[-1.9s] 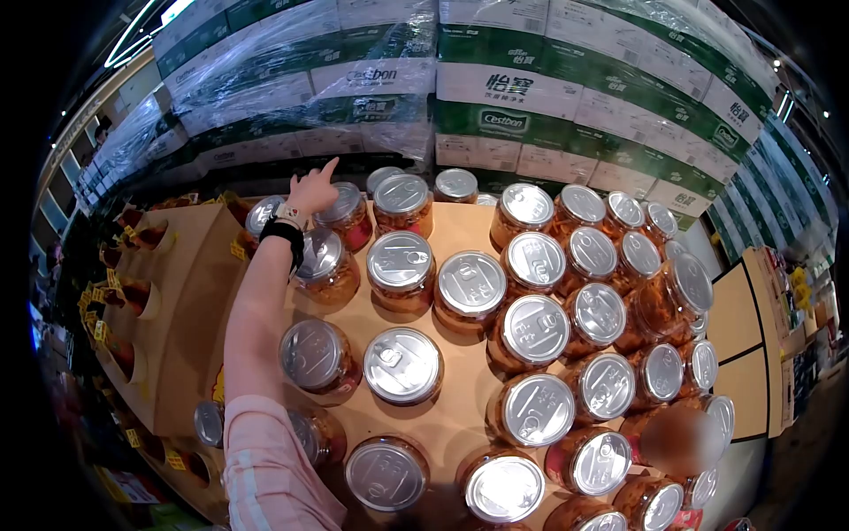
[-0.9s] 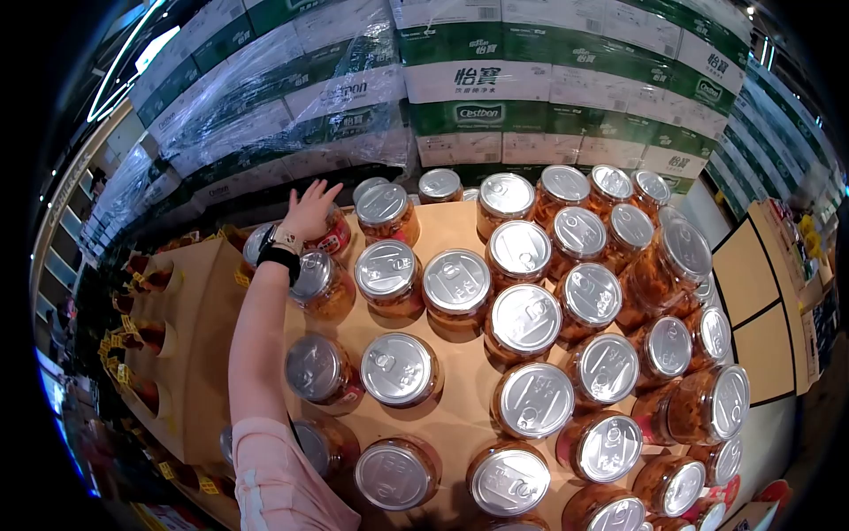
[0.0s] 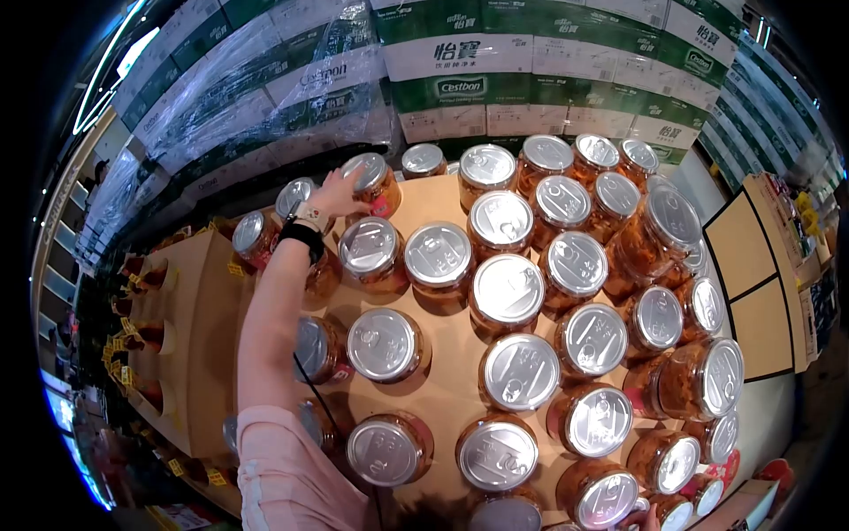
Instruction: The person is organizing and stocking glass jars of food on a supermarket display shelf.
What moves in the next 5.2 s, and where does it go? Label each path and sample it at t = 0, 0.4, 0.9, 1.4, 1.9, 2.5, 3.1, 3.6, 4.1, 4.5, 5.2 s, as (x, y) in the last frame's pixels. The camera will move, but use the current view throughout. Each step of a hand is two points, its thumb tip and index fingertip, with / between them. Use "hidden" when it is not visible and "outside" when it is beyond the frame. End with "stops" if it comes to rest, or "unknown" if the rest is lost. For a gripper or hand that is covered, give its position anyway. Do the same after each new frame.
glass food jar with silver lid: (373, 255) (374, 256) (361, 258) (358, 256) (359, 250) (342, 248) hidden hidden hidden outside outside
left hand: (371, 208)/(357, 170) (382, 262)/(366, 213) (380, 231)/(338, 235) (361, 269)/(367, 216) (378, 219)/(346, 229) (350, 266)/(339, 199) unknown

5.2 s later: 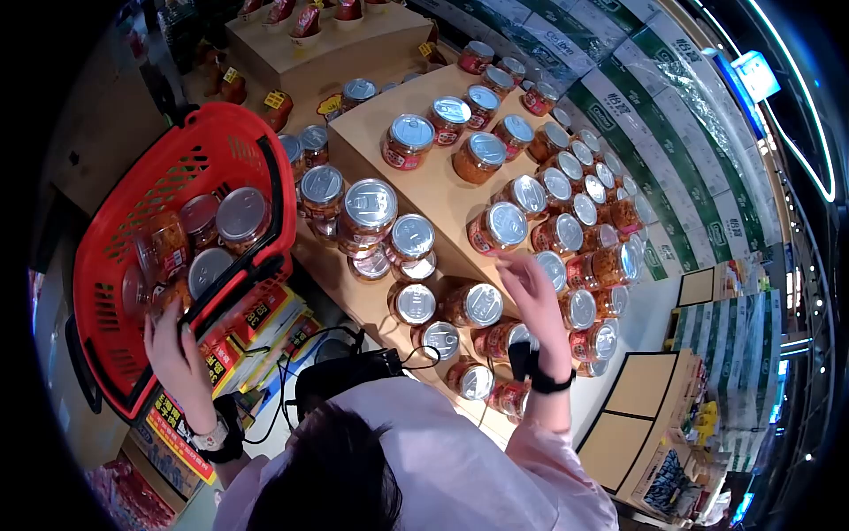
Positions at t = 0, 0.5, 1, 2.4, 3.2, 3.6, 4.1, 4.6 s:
red plastic shopping basket: (179, 252) (183, 237) (189, 233) (197, 261) (194, 265) (197, 259) (177, 264) (173, 264)
left hand: (184, 324)/(170, 302) (172, 306)/(164, 293) (170, 306)/(163, 295) (176, 300)/(168, 291) (169, 296)/(157, 289) (171, 295)/(161, 290) (172, 302)/(166, 298) (173, 303)/(169, 298)
right hand: (502, 272)/(502, 256) (459, 132)/(495, 128) (476, 163)/(473, 143) (624, 487)/outside (517, 395)/(531, 379) (505, 387)/(515, 370) (483, 367)/(492, 348) (479, 341)/(489, 321)

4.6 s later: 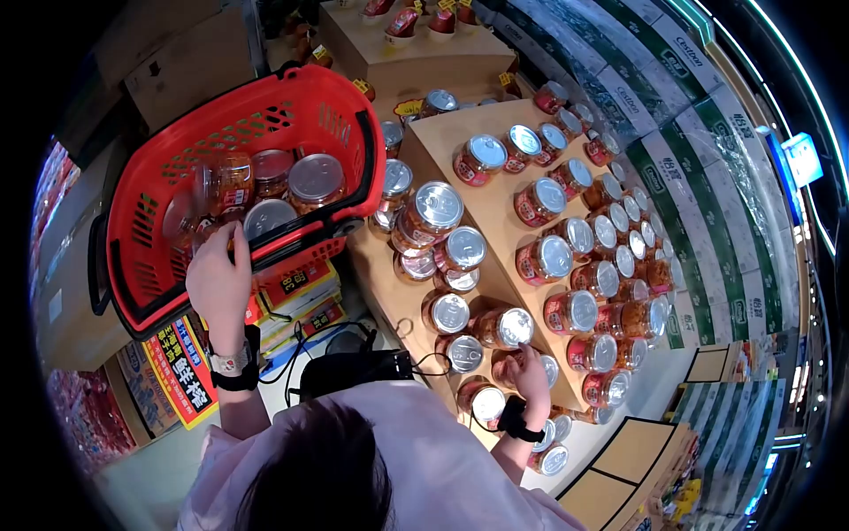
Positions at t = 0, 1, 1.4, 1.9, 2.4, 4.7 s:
red plastic shopping basket: (241, 196) (245, 202) (233, 203) (255, 202) (271, 216) hidden
left hand: (237, 228)/(232, 224) (238, 227)/(228, 218) (228, 220)/(213, 209) (249, 237)/(247, 213) (372, 264)/(382, 240) unknown
right hand: (508, 357)/(521, 342) (532, 377)/(535, 378) (553, 427)/(549, 430) (558, 484)/(568, 477) (584, 501)/(586, 474) unknown

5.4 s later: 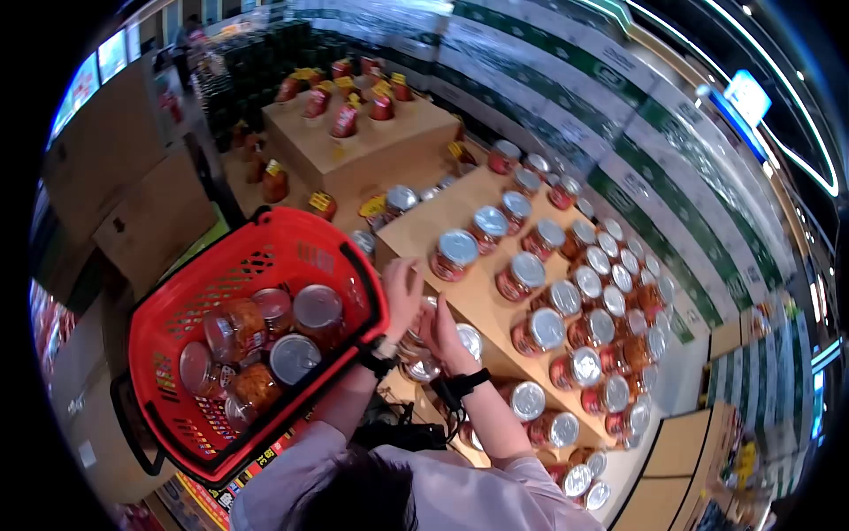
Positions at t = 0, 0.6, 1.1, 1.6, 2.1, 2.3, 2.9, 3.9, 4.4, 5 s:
red plastic shopping basket: (255, 342) (241, 346) (247, 355) (221, 373) (187, 411) (187, 409) (202, 410) (216, 416) (288, 400) (288, 400)
left hand: (418, 273)/(417, 261) (435, 383)/(425, 359) (200, 506)/(174, 497) (189, 470)/(160, 457) (170, 508)/(149, 493) (162, 505)/(143, 486) (163, 506)/(151, 504) (161, 502)/(147, 494) (166, 527)/outside (348, 415)/(344, 402)
right hand: (441, 292)/(406, 294) (396, 293)/(379, 297) (366, 306)/(364, 293) (354, 322)/(353, 306) (306, 389)/(305, 346) (298, 383)/(303, 344) (346, 367)/(342, 340) (585, 401)/(583, 392) (585, 404)/(588, 396) (571, 382)/(595, 365)

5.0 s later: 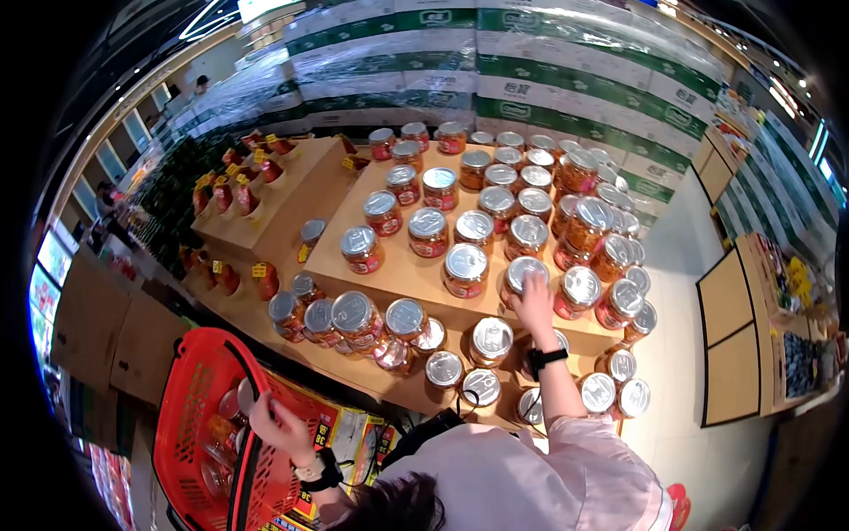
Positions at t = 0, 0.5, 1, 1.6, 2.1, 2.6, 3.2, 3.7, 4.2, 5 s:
left hand: (274, 405)/(262, 394) (346, 333)/(337, 313) (372, 303)/(362, 291) (371, 308)/(360, 293) (372, 307)/(359, 293) (370, 306)/(359, 291) (371, 307)/(359, 293) (373, 305)/(359, 291) (363, 286)/(347, 274) (278, 91)/(282, 81)
right hand: (515, 299)/(529, 270) (507, 312)/(525, 274) (510, 312)/(524, 274) (509, 313)/(523, 274) (508, 312)/(523, 272) (507, 309)/(521, 272) (499, 260)/(515, 244) (501, 260)/(516, 245) (506, 260)/(519, 246) (507, 264)/(518, 249)

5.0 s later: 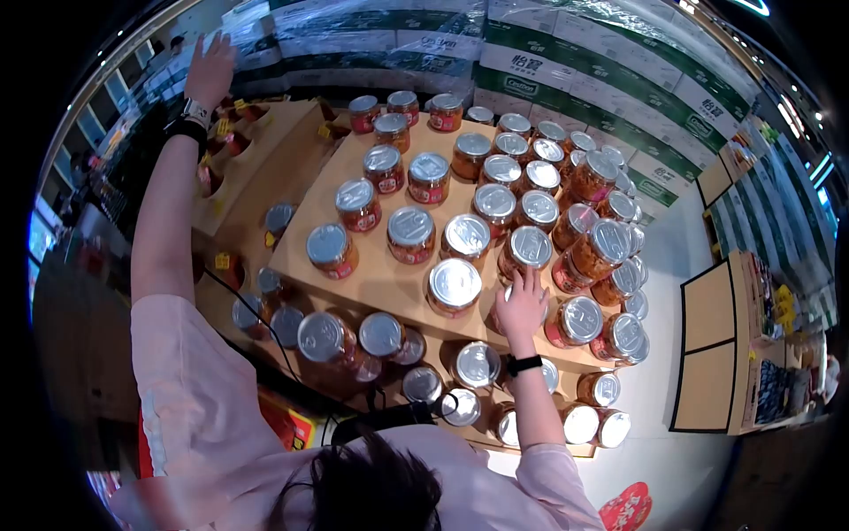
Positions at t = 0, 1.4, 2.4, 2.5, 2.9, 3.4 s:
glass food jar with silver lid: (391, 133) (391, 133) (358, 122) (357, 123) (354, 112) (357, 115)
left hand: (223, 65)/(230, 51) (368, 116)/(359, 100) (363, 118)/(351, 99) (360, 118)/(347, 101) (379, 159)/(388, 134) (364, 116)/(350, 104)

